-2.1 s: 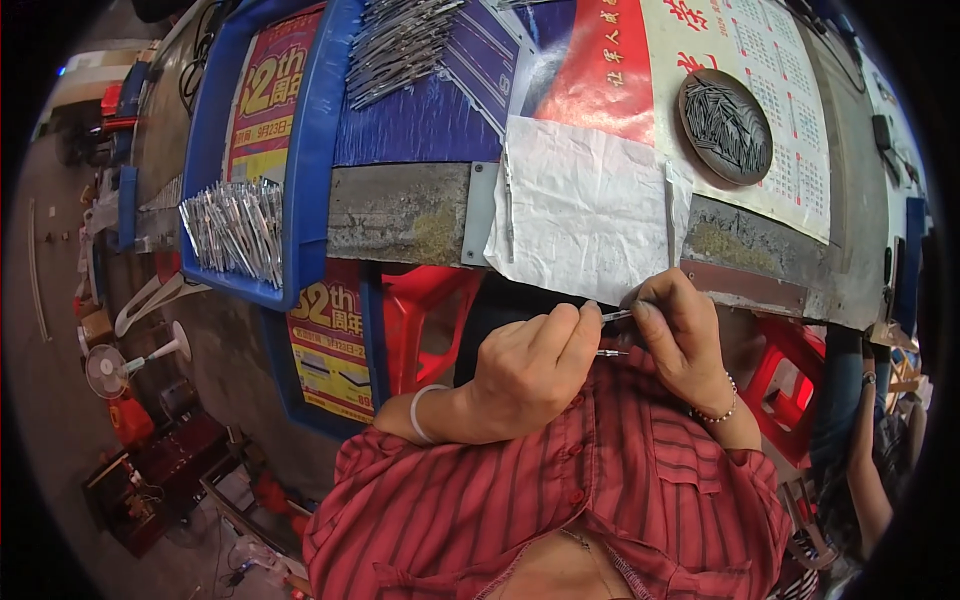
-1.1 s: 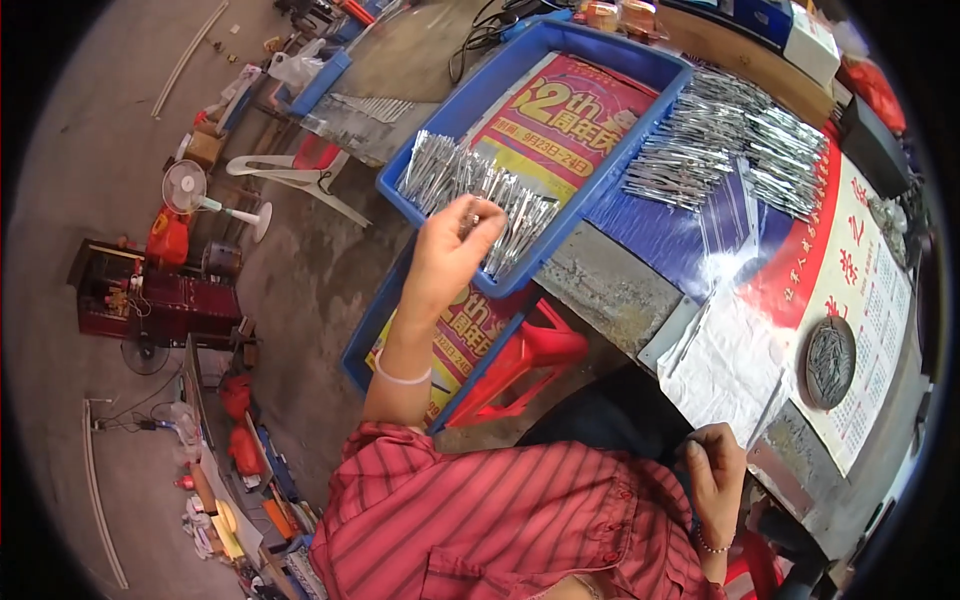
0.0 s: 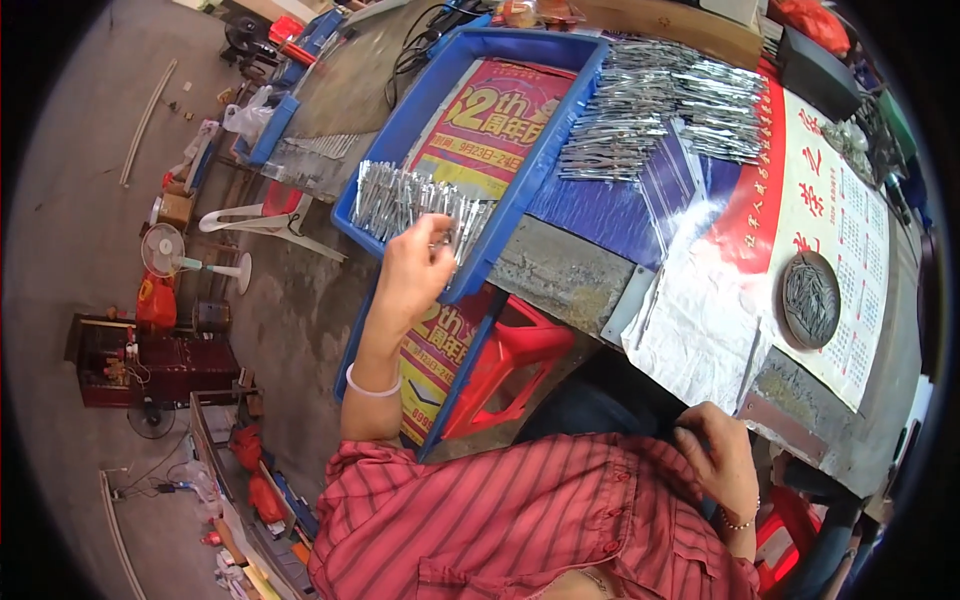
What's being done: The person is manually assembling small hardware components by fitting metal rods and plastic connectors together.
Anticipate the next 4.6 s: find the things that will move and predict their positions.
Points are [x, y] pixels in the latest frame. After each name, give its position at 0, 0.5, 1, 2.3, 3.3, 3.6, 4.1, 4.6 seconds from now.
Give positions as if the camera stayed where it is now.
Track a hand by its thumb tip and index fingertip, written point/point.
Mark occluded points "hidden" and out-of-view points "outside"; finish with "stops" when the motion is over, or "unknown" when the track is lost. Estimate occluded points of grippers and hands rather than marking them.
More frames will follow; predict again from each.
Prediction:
bunch of thin silver metal rods: [441, 243] [633, 360] [709, 363] [692, 412] [695, 418] [697, 419] [703, 418] [717, 414]
left hand: [445, 245]/[445, 219] [635, 366]/[656, 355] [719, 378]/[729, 387] [690, 424]/[700, 409] [675, 431]/[686, 408] [675, 430]/[686, 406] [680, 427]/[691, 406] [698, 426]/[699, 415]
right hand: [682, 436]/[687, 428] [827, 319]/[832, 306] [820, 309]/[829, 304] [751, 391]/[749, 392] [727, 411]/[723, 411] [726, 411]/[721, 413] [729, 410]/[724, 411] [743, 404]/[734, 407]

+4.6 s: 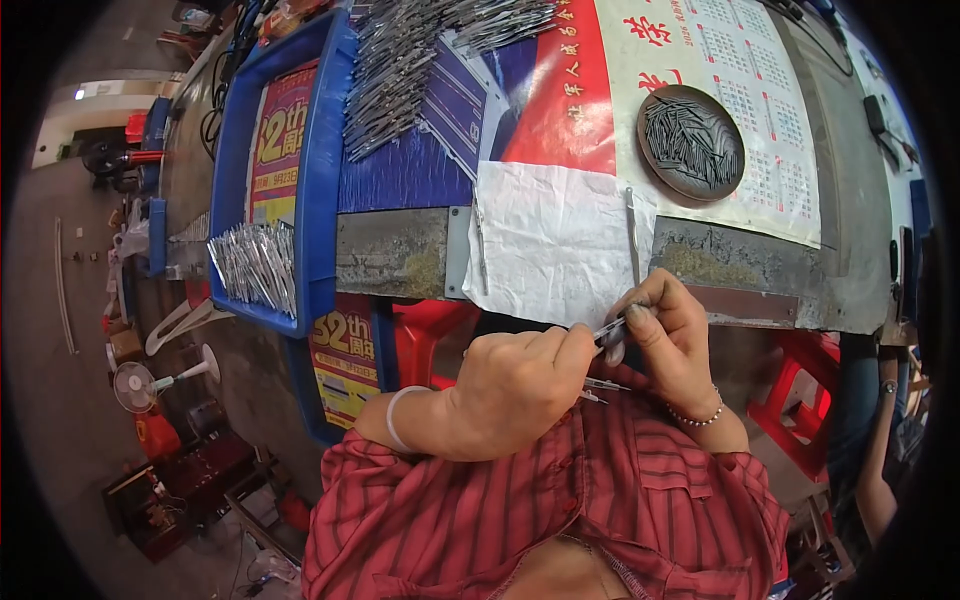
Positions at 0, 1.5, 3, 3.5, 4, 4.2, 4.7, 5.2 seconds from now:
bunch of thin silver metal rods: [605, 333] [551, 66] [494, 29] hidden hidden hidden hidden hidden
left hand: [586, 355]/[577, 345] [546, 74]/[544, 54] [482, 39]/[472, 24] [295, 247]/[294, 234] [506, 95]/[462, 51] [523, 91]/[474, 43] [511, 91]/[451, 40] [273, 279]/[270, 268]
right hand: [633, 310]/[627, 315] [701, 296]/[710, 291] [703, 291]/[709, 286] [733, 274]/[732, 268] [610, 36]/[615, 9] [583, 13]/outside [568, 19]/[582, 1] [633, 98]/[615, 74]

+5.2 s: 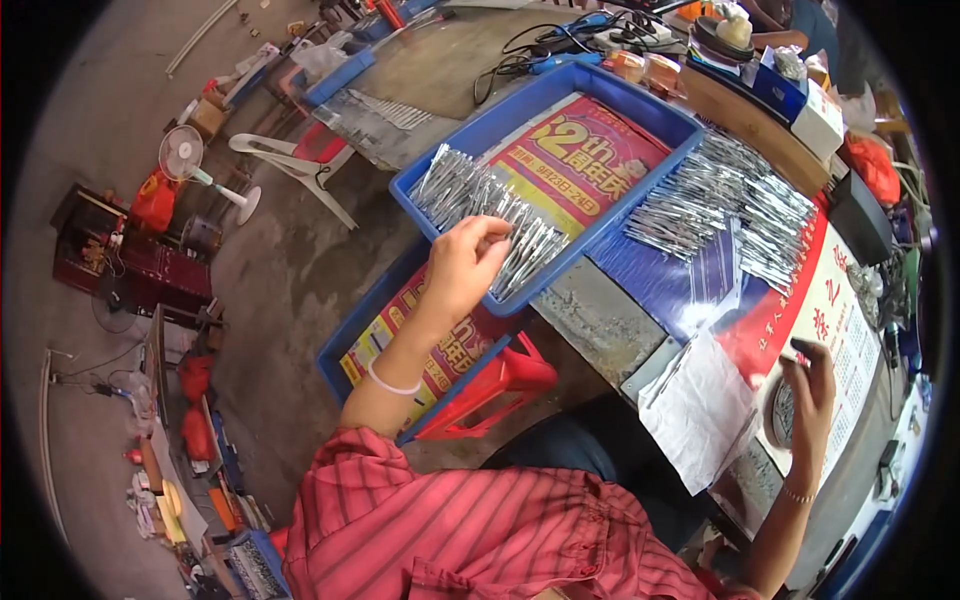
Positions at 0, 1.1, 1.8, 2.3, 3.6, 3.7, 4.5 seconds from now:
bunch of thin silver metal rods: hidden [498, 232] [702, 457] [698, 469] [696, 481] [696, 481] [688, 485]
left hand: [508, 245]/[510, 233] [495, 253]/[493, 235] [688, 469]/[713, 449] [689, 474]/[704, 465] [676, 479]/[686, 475] [675, 479]/[685, 474] [666, 483]/[690, 470]
right hand: [798, 365]/[800, 345] [798, 416]/[806, 402] [792, 429]/[798, 414] [758, 465]/[750, 467] [718, 491]/[731, 475] [717, 491]/[730, 476] [700, 491]/[703, 492]

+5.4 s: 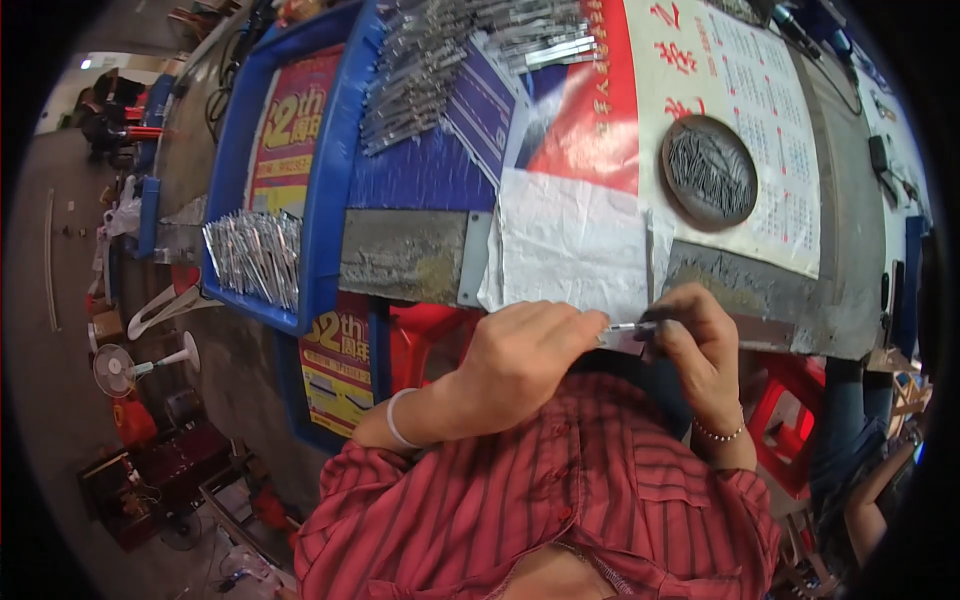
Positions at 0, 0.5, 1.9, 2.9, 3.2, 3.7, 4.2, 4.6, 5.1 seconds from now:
bunch of thin silver metal rods: [626, 327] [558, 41] hidden hidden hidden hidden hidden hidden hidden
bunch of thin silver metal rods: hidden hidden [260, 251] [608, 324] [625, 331] [623, 341] [616, 347] [616, 337] [621, 333]
left hand: [582, 339]/[595, 316] [557, 47]/[556, 39] [268, 265]/[263, 253] [595, 340]/[610, 319] [601, 340]/[614, 324] [595, 345]/[609, 329] [579, 356]/[599, 336] [581, 348]/[600, 325] [579, 354]/[605, 320]
right hand: [661, 326]/[657, 317] [713, 315]/[717, 306] [726, 182]/[732, 166] [733, 214]/[740, 191] [675, 331]/[661, 317] [664, 348]/[660, 323] [644, 354]/[642, 333] [642, 337]/[647, 336] [642, 333]/[645, 339]

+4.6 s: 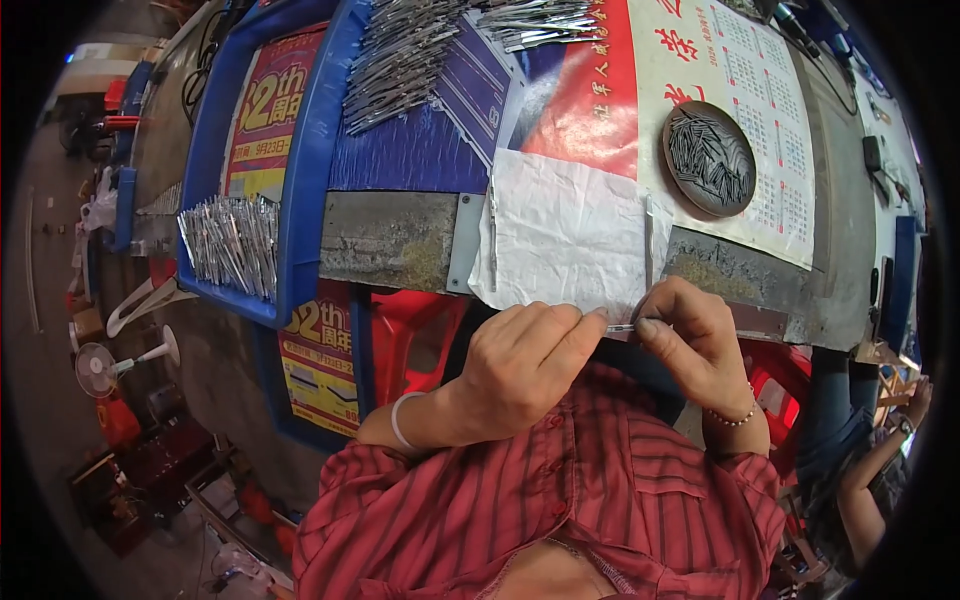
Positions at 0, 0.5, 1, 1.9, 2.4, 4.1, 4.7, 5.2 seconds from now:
bunch of thin silver metal rods: [617, 327] [622, 323] [632, 293] [647, 298] [635, 293] [654, 291] [647, 288] [643, 287]
left hand: [579, 338]/[601, 314] [578, 344]/[607, 310] [583, 320]/[605, 281] [602, 322]/[631, 284] [586, 316]/[621, 280] [612, 314]/[643, 275] [604, 314]/[631, 274] [596, 310]/[627, 276]
right hand: [644, 327]/[647, 326] [643, 323]/[645, 328] [661, 302]/[656, 306] [665, 304]/[662, 305] [652, 297]/[651, 298] [670, 291]/[664, 297] [664, 286]/[656, 295] [660, 283]/[660, 296]

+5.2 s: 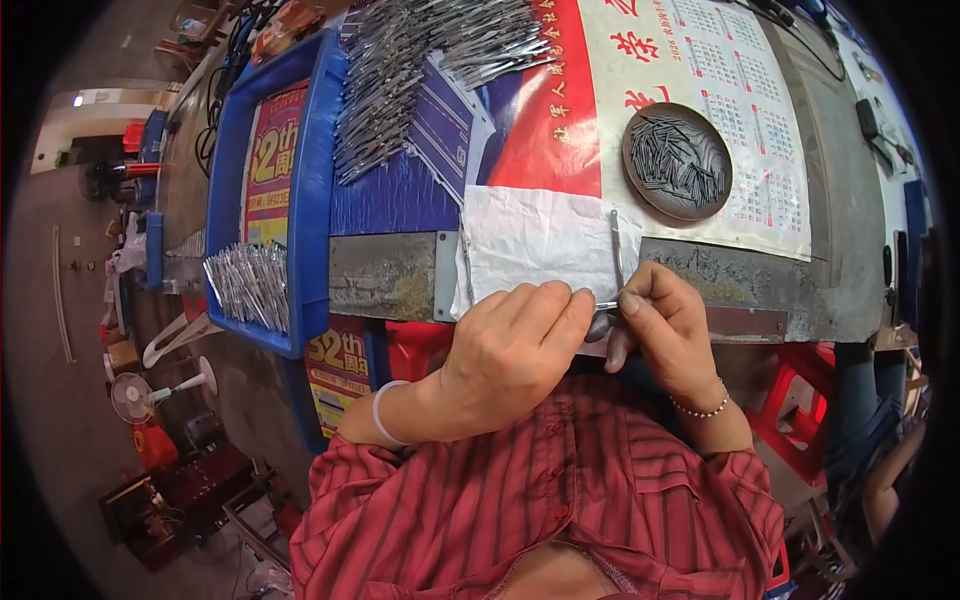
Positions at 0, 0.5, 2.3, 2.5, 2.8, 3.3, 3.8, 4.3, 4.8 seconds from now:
bunch of thin silver metal rods: [606, 304] [598, 307] [612, 295] [611, 292] [611, 291] [553, 170] [526, 53] hidden hidden
left hand: [560, 331]/[584, 296] [555, 334]/[575, 299] [564, 310]/[589, 288] [564, 311]/[590, 286] [561, 309]/[588, 284] [540, 183]/[547, 167] [509, 72]/[505, 70] [275, 284]/[267, 275] [284, 288]/[275, 286]
right hand: [625, 298]/[628, 310] [620, 297]/[620, 311] [635, 290]/[630, 295] [633, 288]/[628, 294] [633, 286]/[628, 292] [703, 276]/[701, 268] [709, 282]/[708, 274] [721, 266]/[717, 260] [703, 240]/[704, 240]

